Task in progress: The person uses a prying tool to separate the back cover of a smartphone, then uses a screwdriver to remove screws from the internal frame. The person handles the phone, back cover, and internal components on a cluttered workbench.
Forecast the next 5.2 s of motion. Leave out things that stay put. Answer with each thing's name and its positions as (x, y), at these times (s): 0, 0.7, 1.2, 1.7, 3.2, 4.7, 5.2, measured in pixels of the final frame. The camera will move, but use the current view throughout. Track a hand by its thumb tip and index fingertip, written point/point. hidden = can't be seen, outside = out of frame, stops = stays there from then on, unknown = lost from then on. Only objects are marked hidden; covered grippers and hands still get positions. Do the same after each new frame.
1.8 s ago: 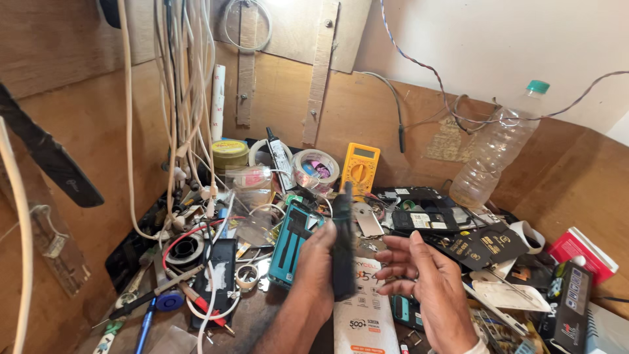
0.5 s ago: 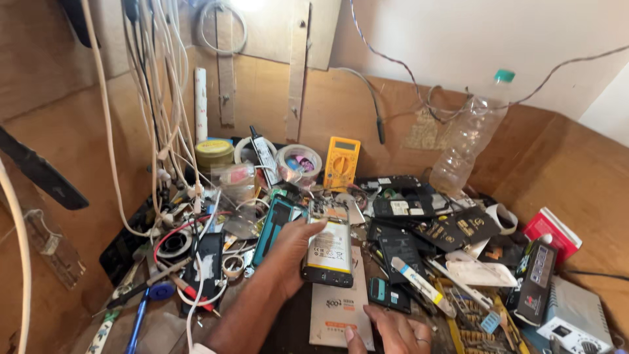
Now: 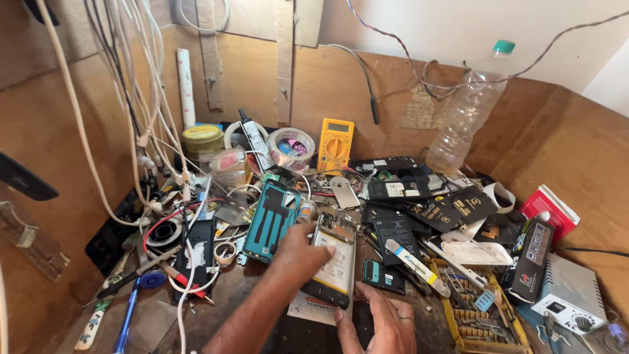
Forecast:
flat white printed packet: (320, 293) (336, 295) (326, 283) (319, 272) stops
left hand: (334, 250)/(325, 231) (325, 276)/(311, 249) (318, 327)/(306, 253) (321, 322)/(307, 245) (328, 187)/(330, 177) (260, 211)/(253, 196) (266, 204)/(251, 184)
right hand: (339, 314)/(359, 281) (346, 317)/(358, 282) (346, 312)/(365, 274) (355, 297)/(372, 266) (383, 204)/(388, 190) (339, 264)/(354, 229) (323, 310)/(365, 232)

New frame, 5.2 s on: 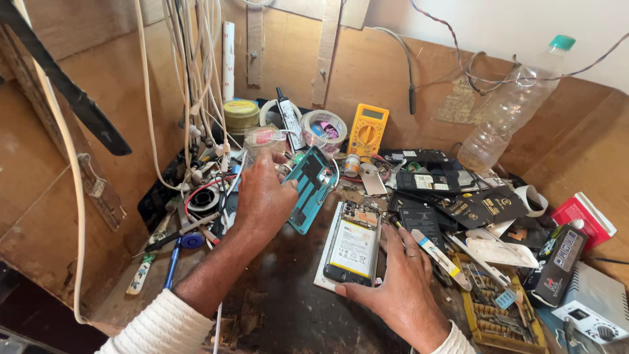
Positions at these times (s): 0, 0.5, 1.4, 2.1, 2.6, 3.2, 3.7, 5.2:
opened smartphone with exposed battery: (355, 246) (355, 246) (355, 246) (355, 246) (355, 246) (337, 230) (335, 229) (338, 225)
teal phone back cover: (309, 190) (307, 180) (346, 178) (344, 183) (339, 182) (343, 178) stops
flat white printed packet: (348, 253) (348, 253) (348, 253) (348, 253) (348, 253) (329, 256) stops
left hand: (293, 183)/(280, 162) (290, 179)/(278, 160) (322, 206)/(327, 173) (324, 215)/(330, 181) (324, 215)/(317, 178) (317, 199)/(314, 164) (314, 203)/(321, 176) (324, 218)/(330, 191)
right hand: (339, 290)/(387, 221) (337, 280)/(379, 214) (376, 195)/(362, 203) (366, 208)/(362, 219) (364, 218)/(370, 218) (351, 236)/(352, 238) (364, 219)/(360, 225) (358, 208)/(360, 201)

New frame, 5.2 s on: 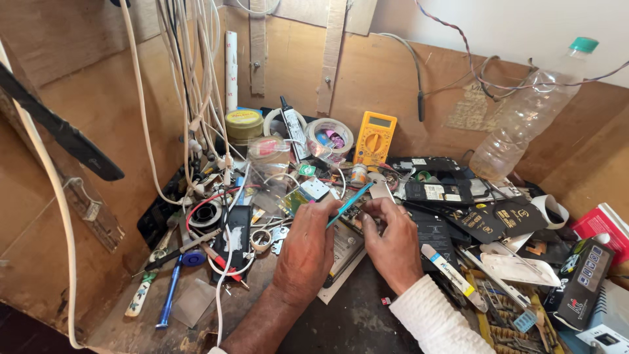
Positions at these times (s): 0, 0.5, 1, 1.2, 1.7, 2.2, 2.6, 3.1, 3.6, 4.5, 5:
left hand: (331, 229)/(336, 202) (331, 226)/(337, 201) (329, 222)/(336, 199) (329, 220)/(335, 195) (322, 219)/(322, 197) (316, 232)/(322, 206) (318, 237)/(330, 207) (323, 240)/(331, 210) stops
right hand: (366, 218)/(368, 210) (364, 234)/(358, 211) (365, 237)/(358, 215) (361, 233)/(358, 218) (357, 236)/(349, 218) (357, 232)/(355, 217) (365, 229)/(368, 215) (361, 234)/(362, 218) (359, 234)/(357, 217) (356, 237)/(354, 212) (352, 236)/(353, 214)

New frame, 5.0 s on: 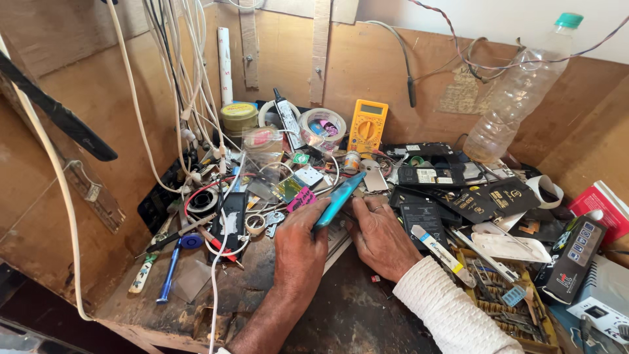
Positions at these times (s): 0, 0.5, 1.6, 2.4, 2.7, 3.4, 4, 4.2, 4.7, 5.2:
right hand: (351, 223)/(351, 202) (350, 227)/(349, 208) (355, 204)/(361, 201) (343, 203)/(358, 198) stops

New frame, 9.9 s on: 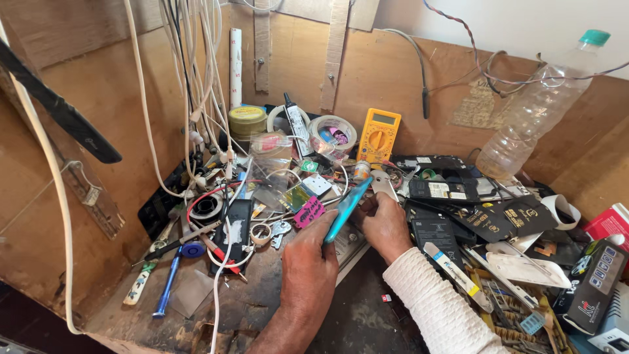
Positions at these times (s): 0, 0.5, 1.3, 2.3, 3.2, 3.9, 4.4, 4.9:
right hand: (351, 211)/(367, 210) (351, 209)/(367, 209) (355, 208)/(369, 206) (352, 210)/(369, 210) (352, 211)/(368, 208) (349, 214)/(367, 209) (348, 214)/(364, 210) (376, 200)/(387, 200)

